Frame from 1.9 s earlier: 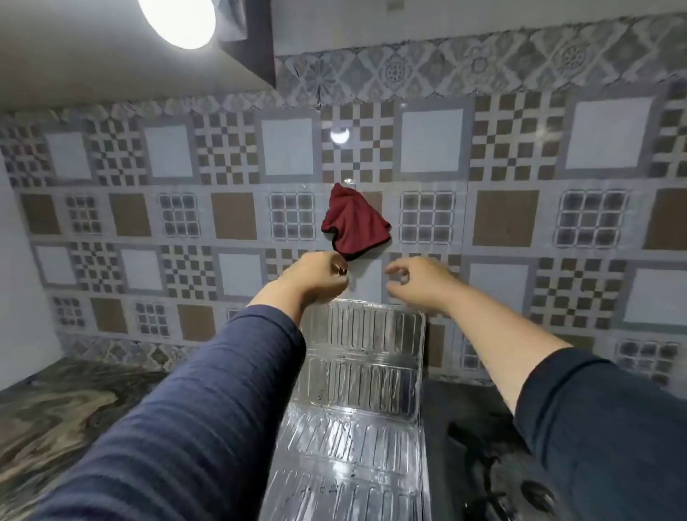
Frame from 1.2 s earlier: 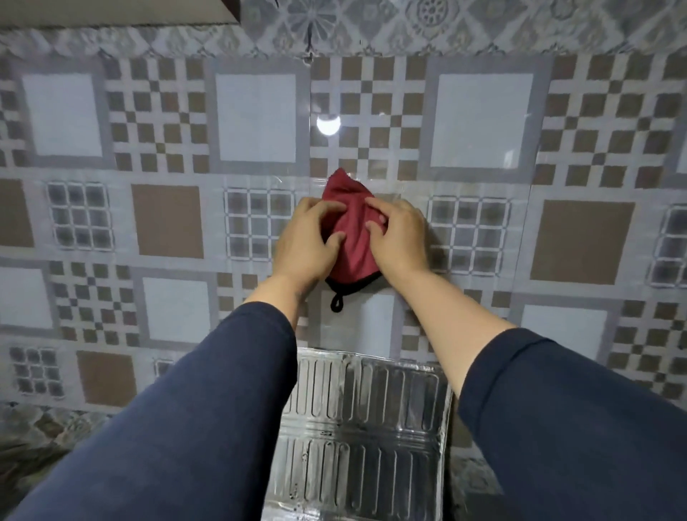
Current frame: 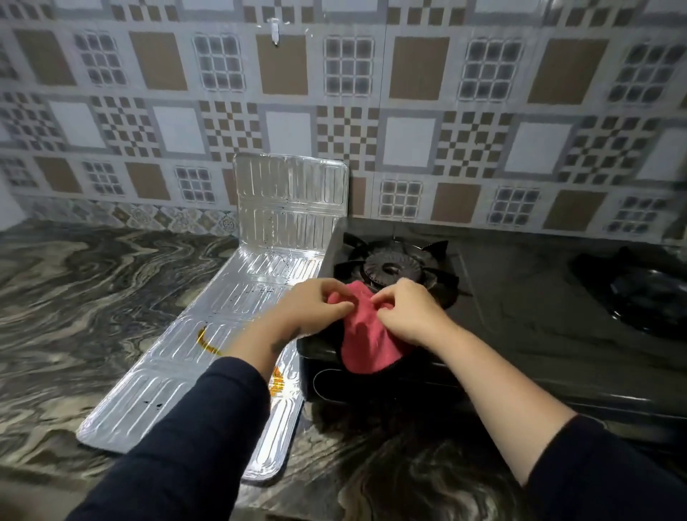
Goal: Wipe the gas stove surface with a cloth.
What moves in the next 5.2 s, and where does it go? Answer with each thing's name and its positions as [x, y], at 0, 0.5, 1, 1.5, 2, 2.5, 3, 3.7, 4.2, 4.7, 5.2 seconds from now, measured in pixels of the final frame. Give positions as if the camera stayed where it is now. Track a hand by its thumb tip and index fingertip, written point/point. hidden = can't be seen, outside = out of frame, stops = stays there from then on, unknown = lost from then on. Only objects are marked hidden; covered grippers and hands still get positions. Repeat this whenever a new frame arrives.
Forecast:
red cloth with black trim: [367, 331] [373, 323] [460, 350] [504, 324] [509, 314] [509, 296] [473, 240] [453, 224] [385, 216] [354, 214] [420, 219]
left hand: [350, 305]/[355, 295] [328, 282]/[334, 275] [402, 289]/[402, 266] [422, 292]/[415, 257] [434, 279]/[421, 253] [458, 252]/[435, 233] [454, 251]/[436, 231] [390, 238]/[367, 217] [389, 234]/[361, 210] stops
right hand: [380, 311]/[366, 301] [302, 337]/[304, 297] [403, 347]/[412, 310] [454, 308]/[471, 288] [464, 304]/[473, 282] [472, 292]/[465, 273] [446, 237]/[441, 225] [433, 236]/[419, 226] [376, 228]/[368, 218] [349, 229]/[336, 224] [413, 226]/[405, 219]

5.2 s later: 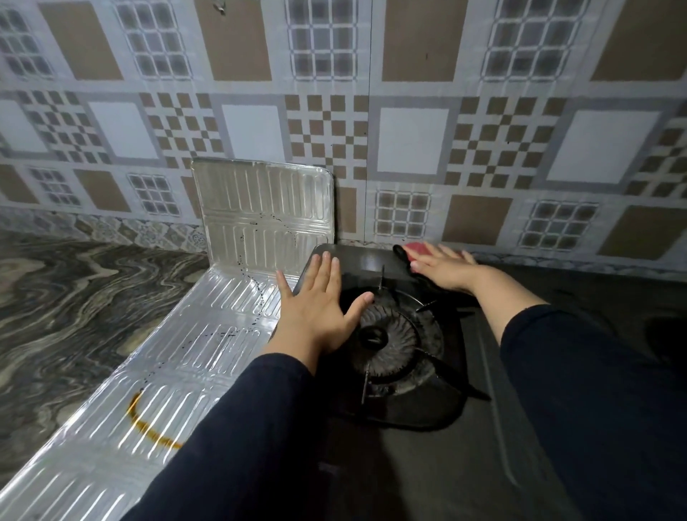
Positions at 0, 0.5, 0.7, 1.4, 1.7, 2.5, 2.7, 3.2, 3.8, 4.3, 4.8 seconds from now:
red cloth with black trim: [421, 255] [508, 316] [526, 367] [621, 410] [619, 400] outside outside outside outside [574, 313] [590, 282]
left hand: [368, 292]/[333, 253] [371, 293]/[336, 254] [391, 291]/[362, 253] [610, 514]/[543, 421] [602, 510]/[546, 422] outside/[639, 441] outside/[640, 439] outside/[637, 442] [548, 376]/[532, 325] [524, 335]/[501, 295] [526, 333]/[506, 287]
right hand: [412, 262]/[404, 248] [469, 312]/[466, 287] [477, 353]/[475, 319] [566, 398]/[559, 357] [565, 390]/[560, 352] outside outside outside [612, 429]/[601, 380] [522, 310]/[511, 286] [554, 283]/[560, 262]

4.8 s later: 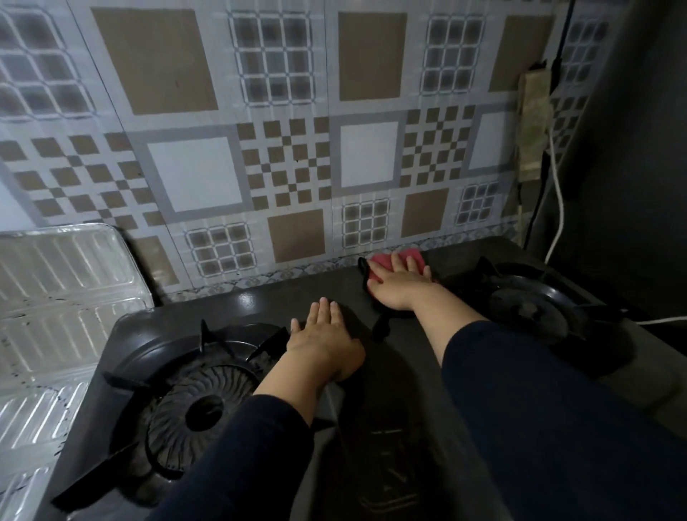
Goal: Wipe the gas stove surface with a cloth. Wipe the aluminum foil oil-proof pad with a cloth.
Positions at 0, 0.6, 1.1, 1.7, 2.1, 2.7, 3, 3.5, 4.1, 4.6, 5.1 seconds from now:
red cloth with black trim: [395, 267] [437, 258] [458, 255] [424, 331] [432, 453] outside outside outside outside outside outside
left hand: [357, 335]/[333, 296] [370, 312]/[345, 277] [369, 313]/[344, 278] [365, 362]/[350, 311] [357, 435]/[334, 369] outside outside outside outside outside outside
right hand: [370, 278]/[371, 257] [400, 249]/[426, 239] [414, 244]/[440, 235] [385, 346]/[384, 310] [380, 485]/[369, 415] outside outside outside outside outside outside

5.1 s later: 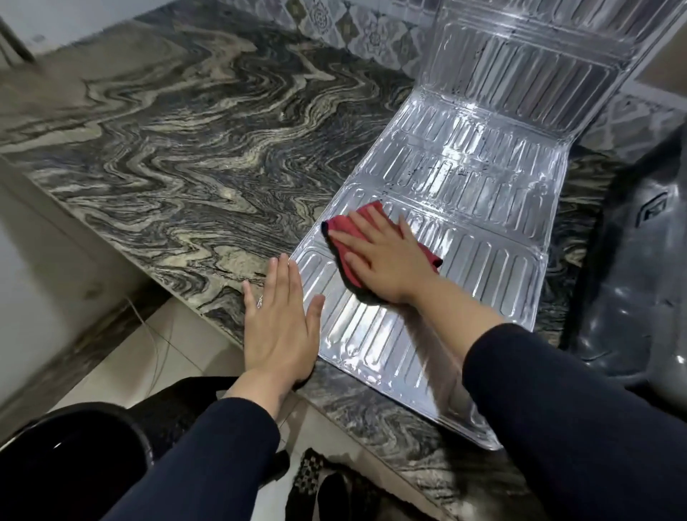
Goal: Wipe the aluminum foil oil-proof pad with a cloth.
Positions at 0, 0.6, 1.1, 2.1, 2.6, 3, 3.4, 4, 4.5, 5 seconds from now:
red cloth with black trim: [370, 247] [411, 261] [359, 306] [393, 171] [345, 229] [389, 176] [353, 255] [381, 288] [381, 255] [480, 179]
ribbed aluminum foil oil-proof pad: [456, 193] [456, 193] [440, 230] [420, 216] [368, 252] [357, 258] [354, 264] [322, 287] [314, 297] [337, 278]
left hand: [316, 293]/[289, 257] [319, 294]/[290, 257] [296, 243]/[278, 213] [305, 230]/[287, 197] [279, 228]/[256, 202] [294, 229]/[255, 202] [294, 231]/[255, 203] [282, 231]/[267, 195] [310, 230]/[292, 200] [316, 229]/[292, 199]
right hand: [347, 251]/[332, 227] [386, 262]/[379, 231] [323, 304]/[324, 266] [369, 167]/[365, 146] [315, 223]/[315, 196] [367, 175]/[364, 154] [324, 257]/[318, 226] [346, 281]/[350, 246] [359, 265]/[346, 235] [460, 175]/[462, 155]

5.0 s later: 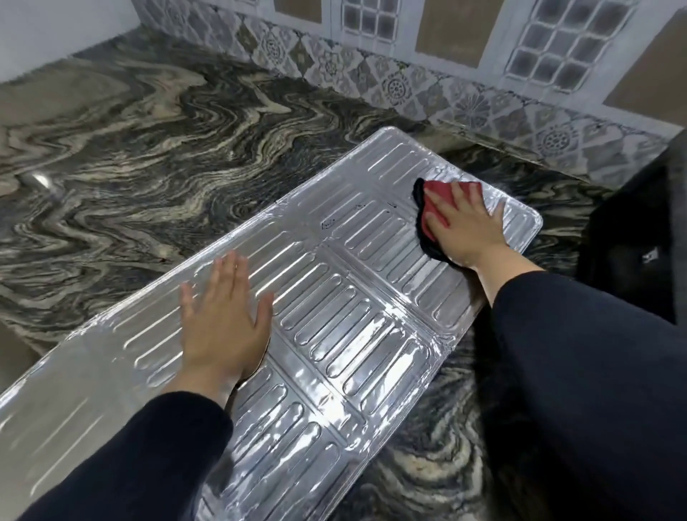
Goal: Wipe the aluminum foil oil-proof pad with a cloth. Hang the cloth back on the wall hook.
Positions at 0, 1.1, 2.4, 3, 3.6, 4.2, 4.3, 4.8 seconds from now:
red cloth with black trim: [451, 215] [314, 280] [444, 214] [437, 255] outside outside outside outside
ribbed aluminum foil oil-proof pad: [295, 344] [302, 322] [328, 298] [305, 276] stops
left hand: [265, 290]/[239, 253] [276, 228]/[279, 200] [289, 235]/[273, 200] [421, 237]/[430, 210] outside outside outside outside
right hand: [429, 212]/[429, 189] [288, 293]/[278, 262] [453, 206]/[445, 184] [452, 243]/[458, 242] outside outside outside outside

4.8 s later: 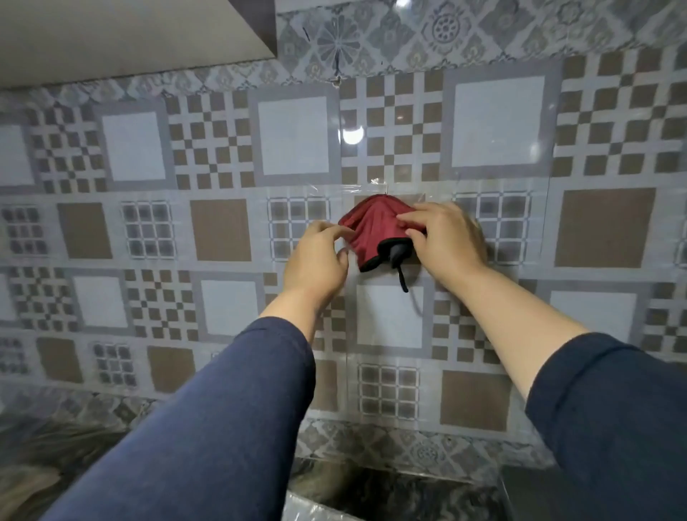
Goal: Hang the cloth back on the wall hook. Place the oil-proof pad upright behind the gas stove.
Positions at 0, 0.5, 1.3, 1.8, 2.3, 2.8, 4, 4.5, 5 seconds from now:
ribbed aluminum foil oil-proof pad: [313, 511] [313, 511] outside outside hidden hidden [285, 385] [511, 321] [563, 385]
left hand: [342, 247]/[355, 230] outside unknown
right hand: [409, 227]/[397, 217] outside outside outside unknown

